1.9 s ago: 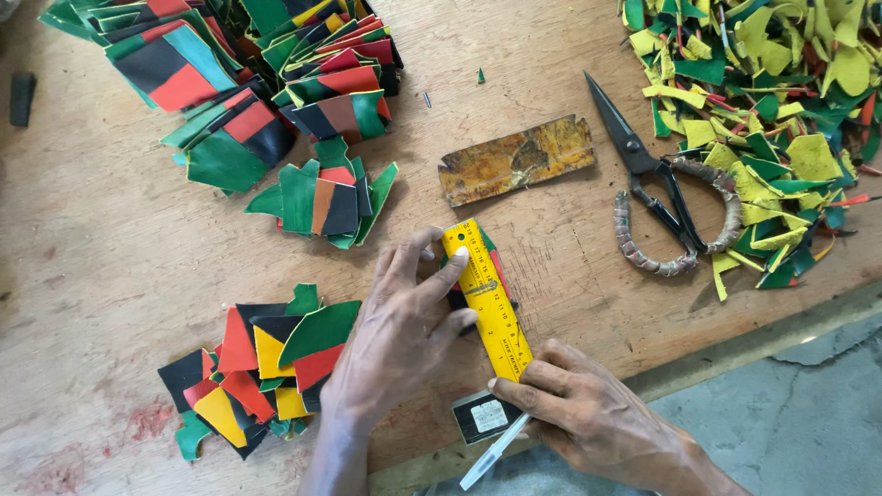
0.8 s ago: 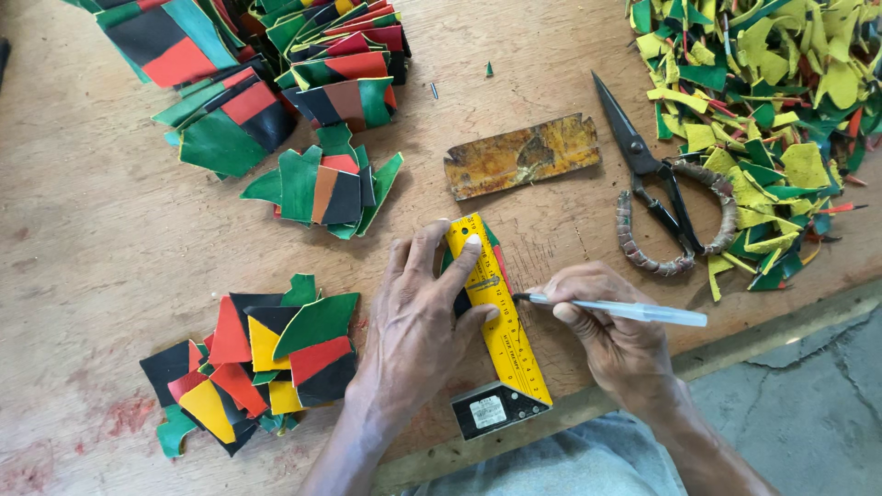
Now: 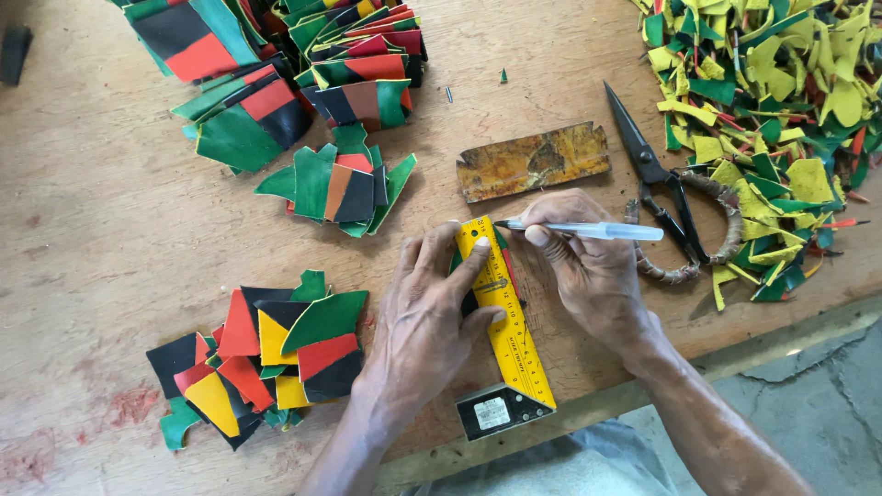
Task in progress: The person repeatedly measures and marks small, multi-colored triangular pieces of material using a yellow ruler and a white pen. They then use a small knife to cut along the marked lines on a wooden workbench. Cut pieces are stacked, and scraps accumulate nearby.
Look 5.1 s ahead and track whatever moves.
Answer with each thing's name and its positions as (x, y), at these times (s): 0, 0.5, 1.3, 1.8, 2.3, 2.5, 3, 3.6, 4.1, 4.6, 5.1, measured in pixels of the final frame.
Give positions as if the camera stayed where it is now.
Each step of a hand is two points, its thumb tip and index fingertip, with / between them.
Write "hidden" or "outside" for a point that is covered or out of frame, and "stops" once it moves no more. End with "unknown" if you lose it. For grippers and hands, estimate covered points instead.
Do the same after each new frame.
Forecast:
yellow try square ruler: (506, 318) (502, 318) (581, 281) (576, 278) (577, 275) (577, 276) (573, 275) (576, 278) (474, 324) (470, 321) (470, 319)
white pen: (579, 229) (639, 340) (567, 376) (565, 366) (564, 364) (563, 365) (560, 365) (562, 377) (473, 461) (467, 459) (466, 458)
green and black patch with red triangle: (493, 267) (490, 266) (484, 275) (329, 185) (339, 183) stops
green, red and black striped patch: (324, 349) (324, 349) (324, 349) (324, 349) (330, 343) (336, 342) (354, 321) (442, 296) stops
left hand: (496, 318)/(484, 243) (494, 319)/(480, 246) (473, 301)/(457, 250) (319, 216)/(247, 188) (338, 345)/(337, 297) (341, 338)/(352, 291) (343, 307)/(349, 283) (444, 340)/(434, 263) (442, 340)/(429, 244) (439, 344)/(452, 263) (440, 344)/(453, 260)
right hand: (528, 233)/(527, 222) (579, 346)/(569, 339) (557, 392)/(558, 333) (551, 383)/(552, 326) (550, 383)/(550, 318) (551, 382)/(548, 320) (552, 381)/(549, 321) (560, 379)/(553, 324) (502, 437)/(466, 392) (500, 432)/(459, 386) (499, 432)/(459, 386)

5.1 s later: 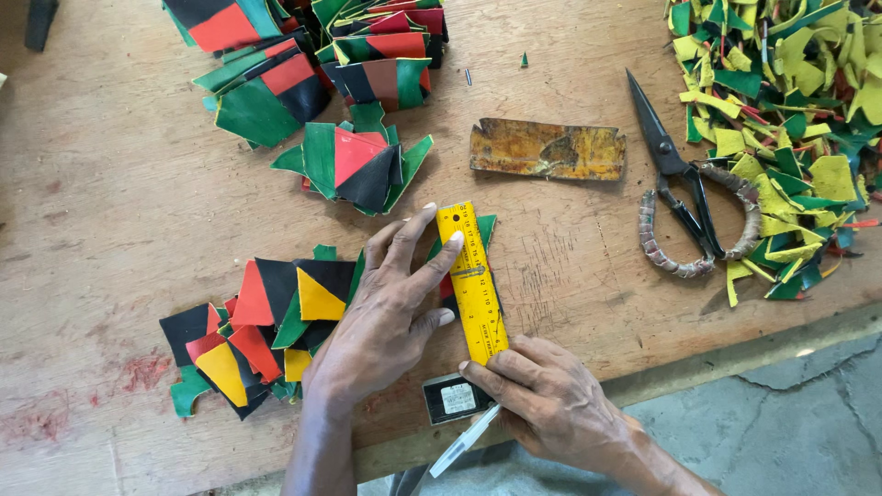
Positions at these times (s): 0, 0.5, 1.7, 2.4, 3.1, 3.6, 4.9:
yellow try square ruler: (477, 303) (477, 304) (477, 304) (475, 304) (475, 303) (476, 305) (577, 280)
white pen: (467, 440) (468, 439) (599, 337) (559, 263) (562, 239) (574, 274) (564, 377)
green, red and black striped patch: (453, 278) (453, 280) (443, 276) (436, 276) (436, 275) (438, 276) (460, 306)
left hand: (446, 326)/(463, 243) (468, 326)/(459, 244) (469, 327)/(468, 247) (469, 328)/(466, 249) (469, 327)/(466, 246) (469, 329)/(468, 249) (455, 331)/(475, 254)
right hand: (501, 417)/(463, 369) (502, 418)/(466, 370) (543, 337)/(543, 320) (506, 266)/(505, 258) (508, 238)/(507, 230) (523, 271)/(523, 259) (564, 399)/(549, 333)

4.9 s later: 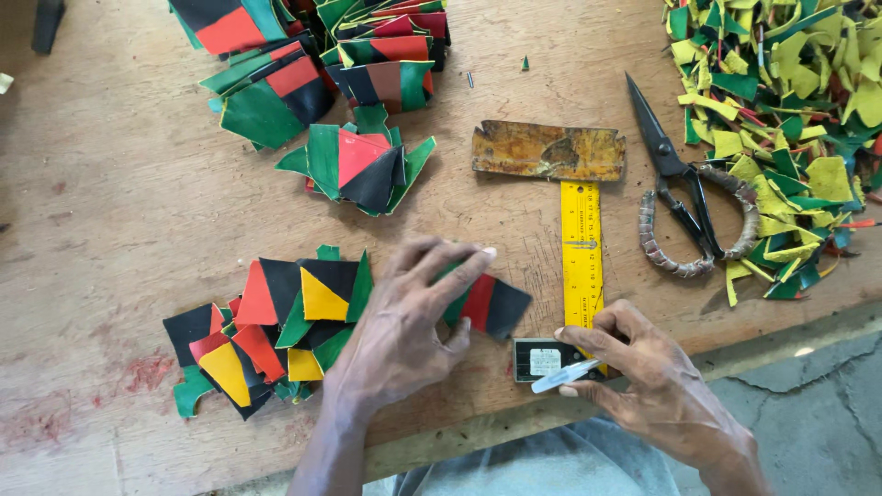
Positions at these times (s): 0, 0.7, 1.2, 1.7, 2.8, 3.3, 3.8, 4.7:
yellow try square ruler: (583, 278) (569, 293) (495, 312) (472, 303) stops
white pen: (571, 373) (556, 415) (497, 455) (463, 438) (462, 439) (462, 440) (601, 323) (562, 259)
green, red and black striped patch: (477, 299) (459, 264) (451, 272) (461, 270) stops
left hand: (464, 328)/(485, 251) (483, 327)/(453, 231) (445, 298)/(443, 220) (435, 298)/(454, 238) (462, 312)/(453, 237) stops
right hand: (570, 395)/(556, 331) (568, 415)/(545, 358) (524, 433)/(492, 385) (499, 413)/(460, 366) (493, 417)/(460, 368) (490, 420)/(461, 368) (527, 318)/(533, 304) (496, 261)/(501, 250)

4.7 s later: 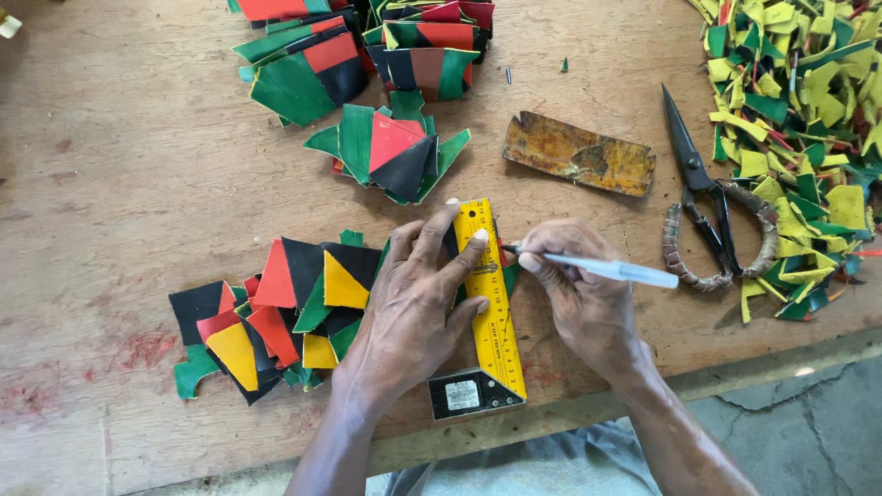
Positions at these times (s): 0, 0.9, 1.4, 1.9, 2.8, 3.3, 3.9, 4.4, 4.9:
yellow try square ruler: (491, 300) (489, 300) (489, 302) (489, 303) (498, 306) (596, 287) (599, 276) (591, 271) (594, 286)
white pen: (590, 265) (588, 238) (581, 241) (581, 242) (477, 417) (568, 392) (567, 381) (562, 372) (572, 401)
green, red and black striped patch: (481, 267) (481, 267) (479, 268) (479, 269) (465, 273) (469, 272) (391, 147) (377, 142) (377, 142)
yellow, black and green patch: (356, 277) (356, 277) (356, 277) (356, 277) (356, 277) (356, 277) (356, 277) (365, 281) (471, 284)
left hand: (480, 309)/(482, 240) (480, 311)/(483, 237) (480, 311)/(482, 240) (479, 310)/(482, 239) (484, 323)/(458, 209) (486, 312)/(454, 216) (370, 165)/(345, 123) (359, 297)/(358, 250) (464, 268)/(487, 243)
right hand: (522, 262)/(528, 252) (520, 236)/(525, 228) (518, 235)/(520, 226) (515, 236)/(519, 230) (503, 430)/(483, 365) (572, 399)/(570, 338) (571, 383)/(571, 329) (561, 384)/(554, 324) (567, 397)/(569, 344)

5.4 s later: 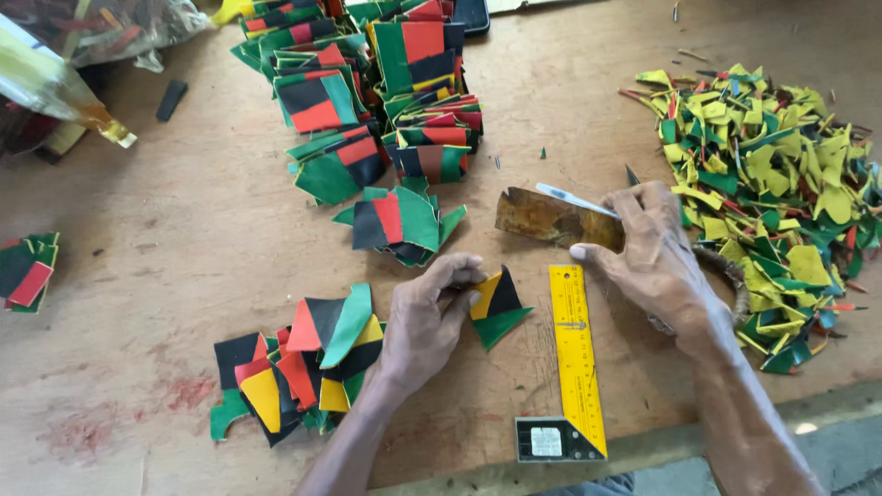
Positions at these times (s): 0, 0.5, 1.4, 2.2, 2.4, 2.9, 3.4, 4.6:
white pen: (576, 201) (549, 253) (543, 262) (545, 267) (546, 267) (543, 268) (543, 268) outside
rusty rectangular template plate: (558, 222) (535, 284) (528, 290) (530, 297) (531, 297) (533, 298) (538, 294) (549, 234)
yellow, black and green patch: (499, 304) (502, 294) (502, 276) (497, 288) (499, 287) (501, 290) (502, 290) (505, 311)
left hand: (474, 297)/(476, 260) (476, 288)/(481, 255) (483, 295)/(458, 232) (501, 341)/(476, 235) (485, 329)/(466, 230) (498, 339)/(489, 245) (498, 337)/(492, 250) (489, 326)/(500, 282)
right hand: (576, 254)/(601, 207) (548, 275)/(555, 263) (544, 279)/(561, 271) (542, 286)/(556, 274) (543, 284)/(559, 275) (543, 286)/(558, 274) (547, 279)/(556, 267) (565, 495)/(561, 435)

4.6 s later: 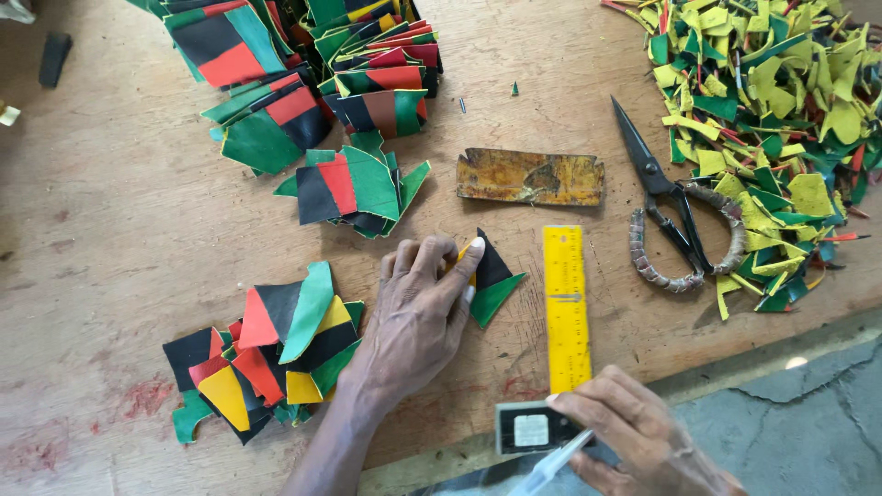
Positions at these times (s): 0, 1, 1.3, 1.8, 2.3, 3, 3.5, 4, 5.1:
yellow try square ruler: (568, 328) (507, 312) (505, 311) (507, 314) (506, 316) (506, 317) (503, 316) (499, 315) (495, 320)
white pen: (554, 463) (509, 440) (509, 441) (509, 442) (507, 443) (503, 446) (598, 370) (610, 309) (578, 246)
left hand: (470, 293)/(479, 242) (464, 297)/(462, 245) (464, 298)/(469, 247) (442, 295)/(467, 247) (468, 294)/(470, 253) (471, 295)/(471, 250) (491, 315)/(463, 251) (490, 316)/(472, 254) (488, 317)/(472, 255)
right hand: (562, 456)/(556, 399) (545, 432)/(513, 383) (544, 430)/(511, 382) (545, 429)/(511, 381) (540, 431)/(510, 380) (539, 435)/(508, 385) (561, 383)/(542, 362) (544, 307)/(540, 296) (519, 255)/(515, 246)

